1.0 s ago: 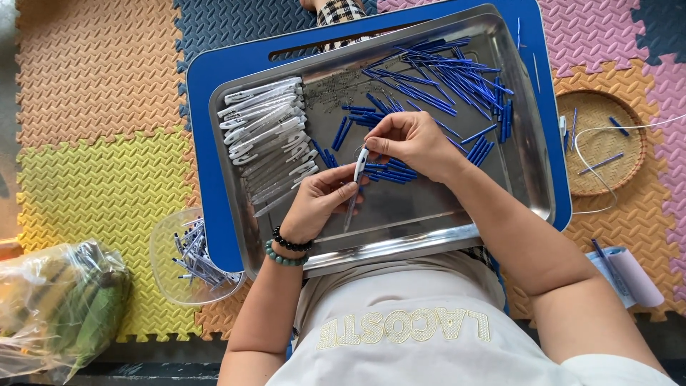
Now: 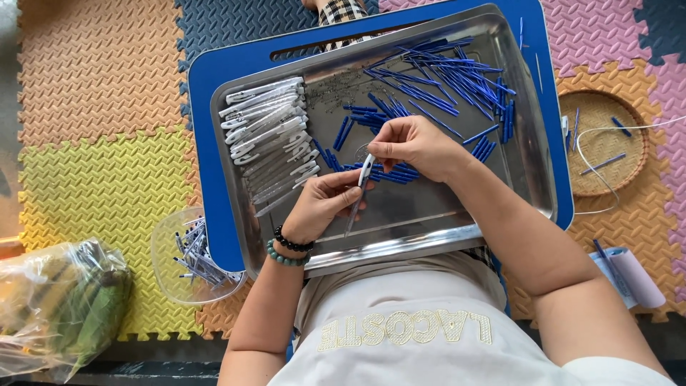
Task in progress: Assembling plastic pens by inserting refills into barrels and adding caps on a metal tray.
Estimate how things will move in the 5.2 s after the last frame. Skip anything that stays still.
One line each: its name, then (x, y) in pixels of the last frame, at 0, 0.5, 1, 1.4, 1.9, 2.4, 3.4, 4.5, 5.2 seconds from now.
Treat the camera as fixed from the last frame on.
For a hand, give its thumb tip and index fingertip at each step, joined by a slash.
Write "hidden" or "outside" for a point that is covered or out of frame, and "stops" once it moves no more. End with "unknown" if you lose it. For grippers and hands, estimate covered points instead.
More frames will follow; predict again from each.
clear pen barrel with white clip: (360, 191) (360, 192) (361, 195) (359, 192) (169, 197) hidden hidden hidden hidden
clear pen barrel with white clip: hidden hidden hidden hidden hidden hidden (351, 161) (348, 186) (358, 187)
left hand: (359, 190)/(362, 169) (359, 192)/(362, 172) (360, 195)/(365, 174) (358, 192)/(365, 171) (181, 213)/(164, 187) (204, 192)/(195, 187) (353, 175)/(349, 152) (352, 195)/(342, 150) (362, 202)/(356, 157)
right hand: (371, 148)/(372, 148) (365, 152)/(377, 157) (368, 147)/(370, 153) (370, 143)/(367, 150) (406, 87)/(407, 86) (392, 84)/(398, 86) (370, 131)/(367, 131) (424, 105)/(430, 104) (369, 136)/(361, 117)

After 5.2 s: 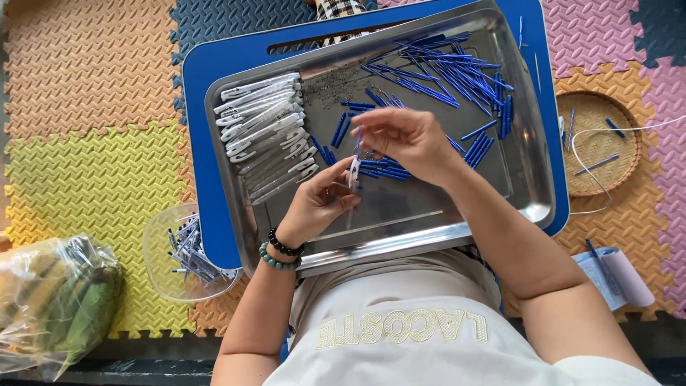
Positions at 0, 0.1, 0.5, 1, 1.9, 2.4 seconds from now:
left hand: (357, 202)/(351, 157) (355, 198)/(348, 154) (353, 194)/(341, 150) (350, 189)/(340, 149) (360, 204)/(359, 163) (360, 199)/(356, 161)
right hand: (365, 136)/(357, 116) (373, 127)/(361, 113) (379, 149)/(384, 146) (368, 142)/(345, 145) (368, 149)/(368, 148) (378, 131)/(373, 121)

